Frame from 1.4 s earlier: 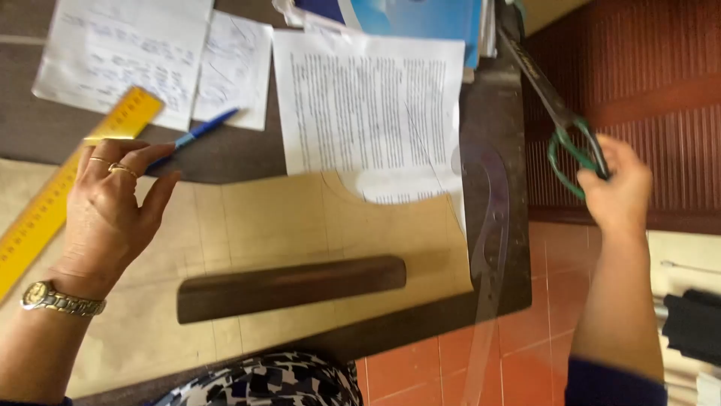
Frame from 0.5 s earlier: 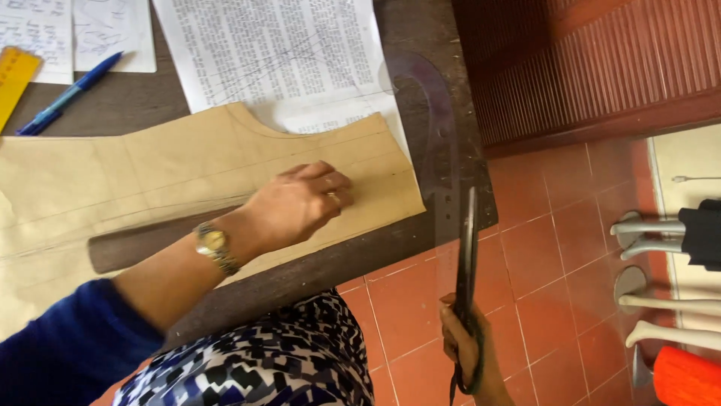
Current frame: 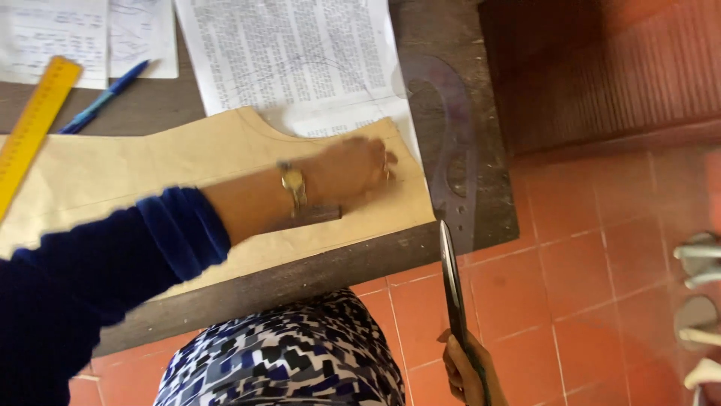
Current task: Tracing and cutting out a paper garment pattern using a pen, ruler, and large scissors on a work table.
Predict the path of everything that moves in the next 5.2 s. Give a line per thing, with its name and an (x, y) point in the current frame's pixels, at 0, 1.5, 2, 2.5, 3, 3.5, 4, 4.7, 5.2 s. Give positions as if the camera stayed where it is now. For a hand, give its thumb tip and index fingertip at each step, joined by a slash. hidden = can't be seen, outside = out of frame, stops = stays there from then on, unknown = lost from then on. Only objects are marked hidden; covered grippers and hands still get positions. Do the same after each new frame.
left hand: (372, 178)/(388, 177) (358, 143)/(374, 126) (319, 128)/(334, 105) (338, 150)/(353, 131) (371, 190)/(392, 186) (364, 212)/(409, 193) (376, 222)/(412, 192) (382, 224)/(415, 194) (385, 222)/(415, 194)

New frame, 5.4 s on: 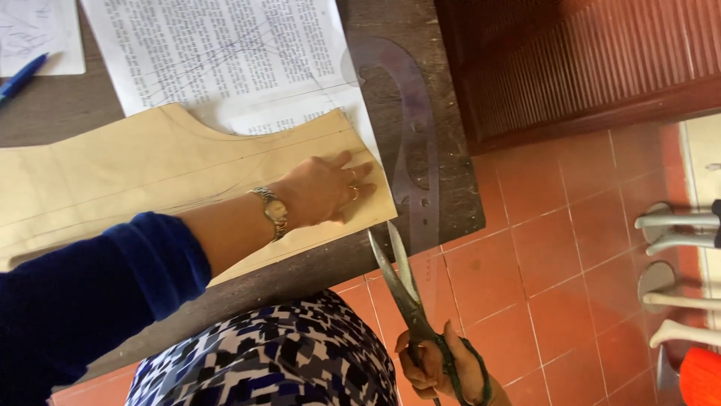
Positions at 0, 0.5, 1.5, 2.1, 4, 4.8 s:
large green-handled scissors: (418, 319) (428, 315) (408, 322) (428, 307) (411, 308) (412, 306)
right hand: (449, 320)/(396, 348) (460, 316)/(404, 341) (446, 323)/(393, 357) (464, 310)/(407, 339) (451, 328)/(415, 312) (416, 329)/(403, 317)

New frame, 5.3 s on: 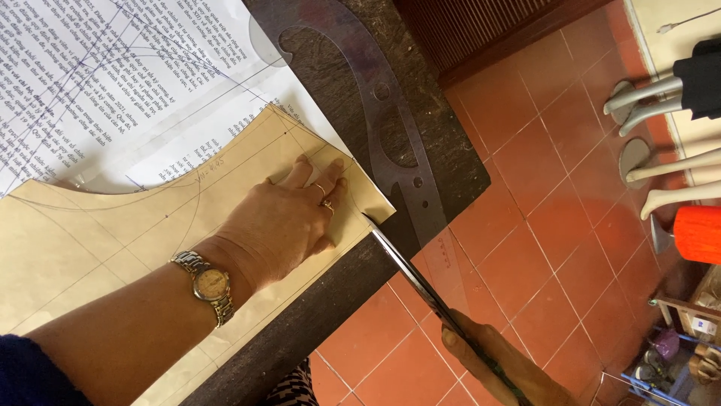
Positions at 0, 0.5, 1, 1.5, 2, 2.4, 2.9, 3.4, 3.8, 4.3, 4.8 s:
large green-handled scissors: (442, 310) (441, 311) (434, 307) (434, 308) (434, 308) (431, 308) (431, 307) (426, 309) (422, 314) (417, 318) (413, 318)
left hand: (331, 237)/(336, 185) (330, 238)/(337, 183) (331, 239)/(336, 186) (332, 243)/(338, 187) (307, 218)/(338, 182) (294, 223)/(335, 198) (298, 220)/(340, 189) (297, 223)/(338, 190) (295, 225)/(338, 197) stops
right hand: (477, 353)/(443, 320) (463, 351)/(438, 314) (459, 364)/(432, 318) (429, 341)/(402, 308) (424, 334)/(396, 329) (408, 321)/(378, 336) (433, 321)/(439, 354) (406, 325)/(414, 363) (397, 327)/(405, 368) (400, 332)/(405, 369) (375, 331)/(383, 375)

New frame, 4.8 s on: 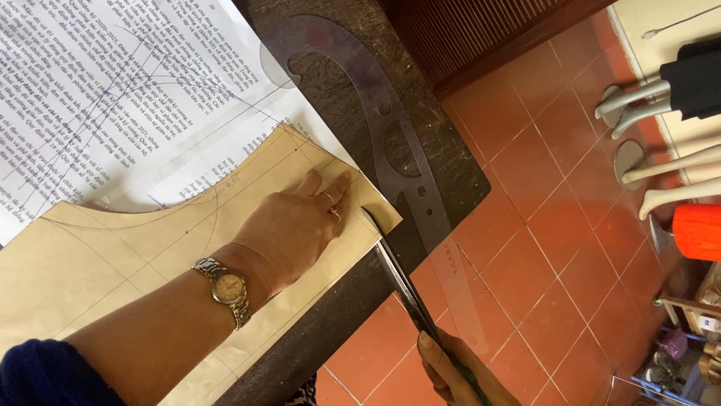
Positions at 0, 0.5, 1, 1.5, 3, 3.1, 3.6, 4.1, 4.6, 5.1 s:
large green-handled scissors: (422, 319) (416, 316) (413, 315) (412, 322) (399, 313) (397, 312) (391, 312) (384, 310) (380, 309) (375, 304)
left hand: (302, 240)/(344, 200) (301, 235)/(348, 186) (308, 232)/(348, 187) (306, 237)/(341, 197) (313, 242)/(329, 223) (312, 242)/(329, 219) (310, 247)/(331, 218) (315, 245)/(332, 215) (318, 241)/(336, 210) (317, 240)/(339, 198)
right hand: (387, 333)/(396, 377) (404, 327)/(412, 364) (396, 325)/(405, 364) (399, 330)/(408, 369) (393, 325)/(404, 364) (393, 327)/(400, 361) (385, 322)/(391, 364) (377, 322)/(381, 360) (376, 323)/(373, 360) (370, 317)/(365, 360)

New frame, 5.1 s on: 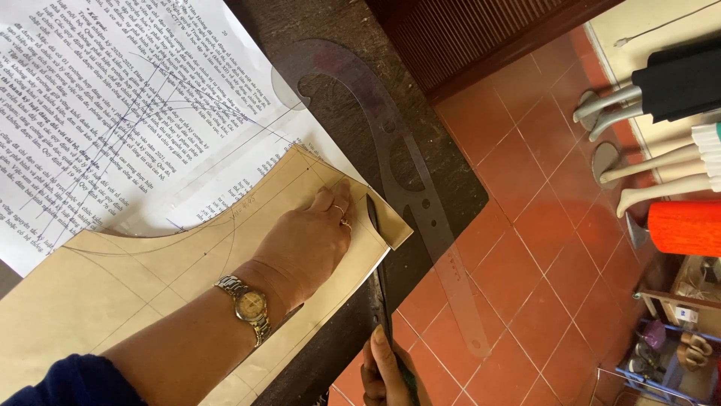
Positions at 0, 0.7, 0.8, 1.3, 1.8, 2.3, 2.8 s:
large green-handled scissors: (381, 312) (370, 309) (367, 307) (363, 307) (354, 303) (353, 299) (353, 296)
left hand: (321, 252)/(342, 210) (323, 251)/(338, 221) (327, 247)/(343, 208) (326, 248)/(336, 225) (321, 250)/(334, 230) (325, 247)/(342, 212) (324, 245)/(347, 200)
right hand: (377, 325)/(374, 368) (368, 324)/(355, 367) (366, 319)/(352, 363) (358, 320)/(351, 364) (354, 318)/(337, 363) (348, 310)/(331, 355) (347, 304)/(327, 350)

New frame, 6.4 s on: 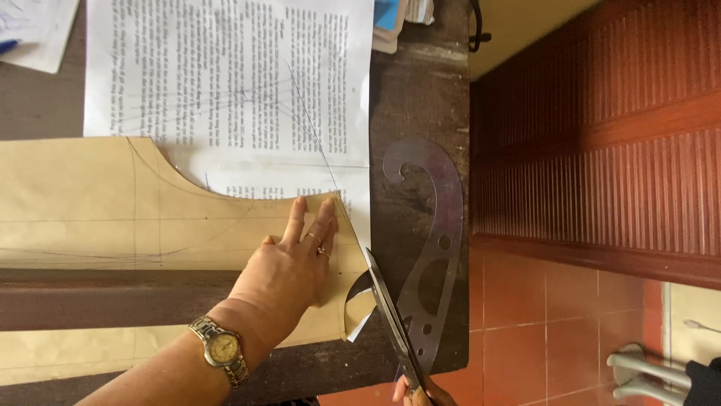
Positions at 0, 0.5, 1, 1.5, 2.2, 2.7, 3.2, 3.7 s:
large green-handled scissors: (401, 344) (406, 351) (407, 353) (406, 355) (407, 355) (404, 346) (404, 343) (397, 326)
right hand: (420, 372)/(396, 394) (410, 383)/(405, 405) (416, 369)/(406, 382) (426, 375)/(413, 375) (412, 375)/(404, 388) (418, 366)/(394, 362) (425, 363)/(409, 359) (414, 351)/(396, 346)

